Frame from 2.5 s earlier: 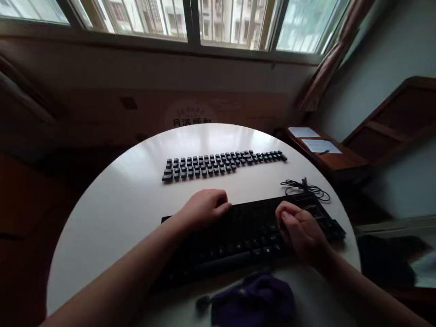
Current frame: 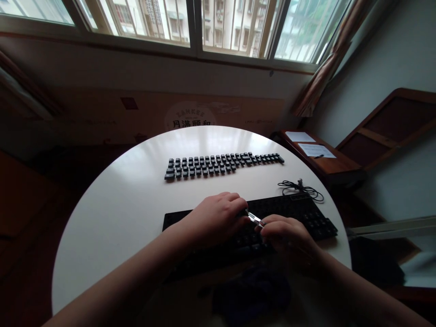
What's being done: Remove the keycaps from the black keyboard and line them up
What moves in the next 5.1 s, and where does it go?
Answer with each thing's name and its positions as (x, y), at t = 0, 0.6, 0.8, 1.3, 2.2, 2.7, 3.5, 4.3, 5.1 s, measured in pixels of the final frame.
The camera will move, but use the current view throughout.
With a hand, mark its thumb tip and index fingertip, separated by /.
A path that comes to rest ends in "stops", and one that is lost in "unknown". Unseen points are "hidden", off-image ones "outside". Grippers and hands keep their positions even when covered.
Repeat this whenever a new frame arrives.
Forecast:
wire keycap puller: (267, 229) (289, 226) (287, 228) hidden hidden hidden hidden hidden hidden
small black keycap: (245, 212) (248, 219) (250, 221) (245, 195) (240, 170) stops
left hand: (248, 220)/(245, 214) (249, 221)/(243, 219) (257, 238)/(250, 234) (259, 237)/(255, 232) (224, 213)/(216, 211) (224, 213)/(215, 211) stops
right hand: (268, 237)/(262, 239) (287, 222)/(273, 213) (278, 226)/(267, 222) (262, 235)/(257, 230) (242, 174)/(238, 169) (240, 172)/(239, 169) (271, 139)/(260, 133) (295, 209)/(291, 215) (285, 214)/(282, 224)

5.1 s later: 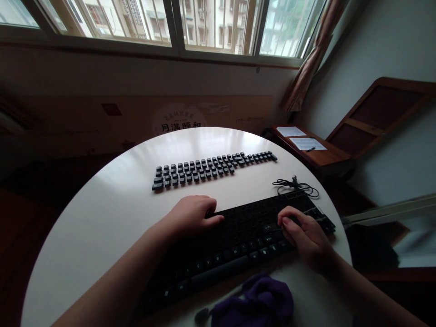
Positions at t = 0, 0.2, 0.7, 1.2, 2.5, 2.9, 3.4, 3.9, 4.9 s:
wire keycap puller: hidden hidden hidden hidden (227, 159) (228, 164) (228, 183) (251, 158) (249, 161)
wide black keycap: hidden hidden (269, 228) (270, 227) (210, 185) (207, 185) (215, 190) (244, 161) (239, 170)
left hand: (221, 218)/(209, 218) (221, 218)/(209, 218) (221, 218)/(208, 219) (221, 219)/(209, 219) (208, 193)/(202, 202) (205, 192)/(200, 201) (213, 198)/(213, 203) (218, 213)/(211, 212) (219, 214)/(212, 213)
right hand: (281, 218)/(280, 228) (283, 216)/(281, 223) (281, 225)/(276, 230) (285, 216)/(282, 223) (220, 158)/(218, 173) (220, 165)/(208, 168) (215, 197)/(212, 195) (246, 164)/(244, 163) (241, 171)/(238, 170)

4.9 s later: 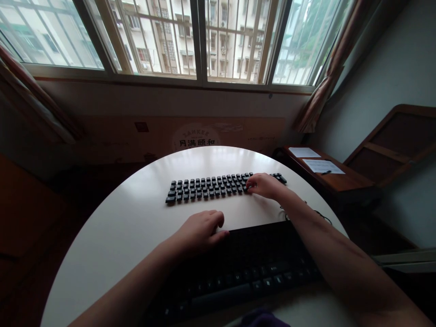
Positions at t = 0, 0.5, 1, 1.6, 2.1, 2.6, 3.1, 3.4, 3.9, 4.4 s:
wire keycap puller: (258, 182) (257, 183) (281, 203) (336, 250) (331, 246) (322, 245) (330, 251) (346, 251) (284, 257) (264, 212)
small black keycap: hidden hidden hidden hidden hidden hidden hidden hidden (249, 229) (236, 203)
left hand: (226, 233)/(218, 231) (227, 233)/(219, 233) (227, 231)/(217, 234) (228, 230)/(218, 233) (228, 230)/(218, 233) (228, 230)/(217, 233) (228, 230)/(218, 233) (228, 230)/(218, 233) (236, 234)/(227, 227) (225, 215)/(218, 218)

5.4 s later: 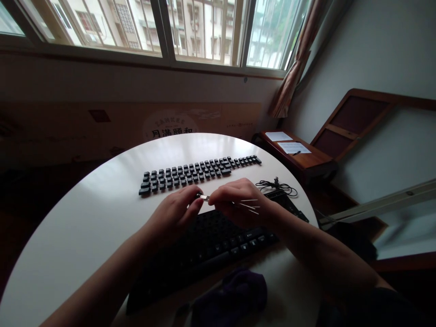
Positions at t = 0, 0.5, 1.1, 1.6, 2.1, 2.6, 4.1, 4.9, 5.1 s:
wire keycap puller: (229, 202) (247, 199) (217, 217) (285, 183) (287, 219) (278, 219) hidden (295, 203) (297, 203)
small black keycap: (200, 195) (194, 191) (201, 206) (265, 185) (273, 222) hidden hidden hidden hidden
left hand: (203, 200)/(202, 203) (195, 198)/(194, 206) (205, 210)/(212, 215) (208, 213)/(196, 222) (210, 220)/(195, 225) (209, 221)/(196, 224) (209, 220)/(204, 216) stops
right hand: (219, 202)/(214, 207) (233, 193)/(225, 199) (203, 213)/(200, 206) (265, 193)/(262, 187) (278, 226)/(270, 222) (277, 225)/(278, 227) unknown

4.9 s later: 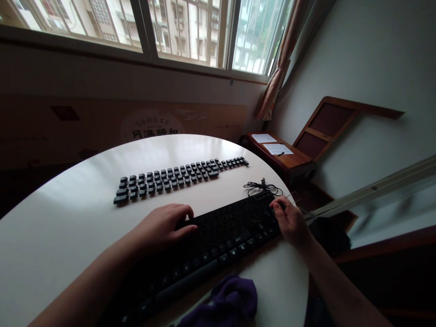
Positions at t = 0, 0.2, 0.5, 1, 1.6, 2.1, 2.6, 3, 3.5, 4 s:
wire keycap puller: (282, 204) (284, 205) (291, 201) (286, 200) (288, 204) (292, 208) (209, 217) (211, 225) (247, 182) (218, 218)
small black keycap: hidden hidden hidden hidden hidden (266, 209) (184, 206) (188, 209) (180, 201) (197, 214)
left hand: (196, 227)/(190, 223) (195, 227)/(190, 223) (195, 227)/(190, 223) (195, 226)/(190, 223) (195, 227)/(190, 223) (195, 222)/(192, 220) (190, 212)/(189, 211) (191, 214)/(187, 218) (182, 206)/(180, 212) (200, 221)/(198, 223)
right hand: (274, 206)/(272, 209) (276, 204)/(273, 207) (285, 198)/(281, 203) (278, 201)/(274, 204) (282, 203)/(279, 207) (282, 205)/(279, 208) (203, 221)/(196, 225) (205, 226)/(200, 227) (237, 180)/(228, 183) (203, 224)/(195, 217)

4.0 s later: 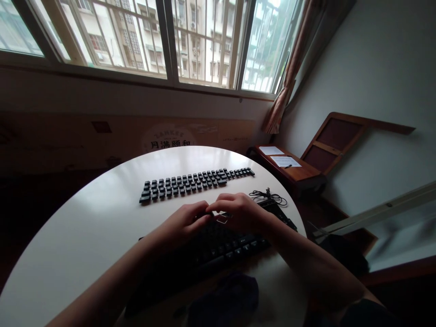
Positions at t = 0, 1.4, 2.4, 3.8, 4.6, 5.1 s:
wire keycap puller: (226, 216) hidden hidden (288, 205) (305, 209) (241, 175)
small black keycap: (209, 212) (232, 183) (230, 180) (230, 180) (230, 180) hidden
small black keycap: hidden hidden hidden hidden (284, 216) (218, 180)
left hand: (212, 217)/(209, 220) (207, 227)/(208, 223) (205, 229)/(208, 223) (207, 223)/(208, 220) (206, 223)/(207, 220) (208, 215)/(208, 214)
right hand: (214, 221)/(207, 214) (235, 184)/(232, 183) (247, 161)/(240, 161) (280, 205)/(280, 210) (298, 203)/(294, 208) (232, 174)/(226, 182)

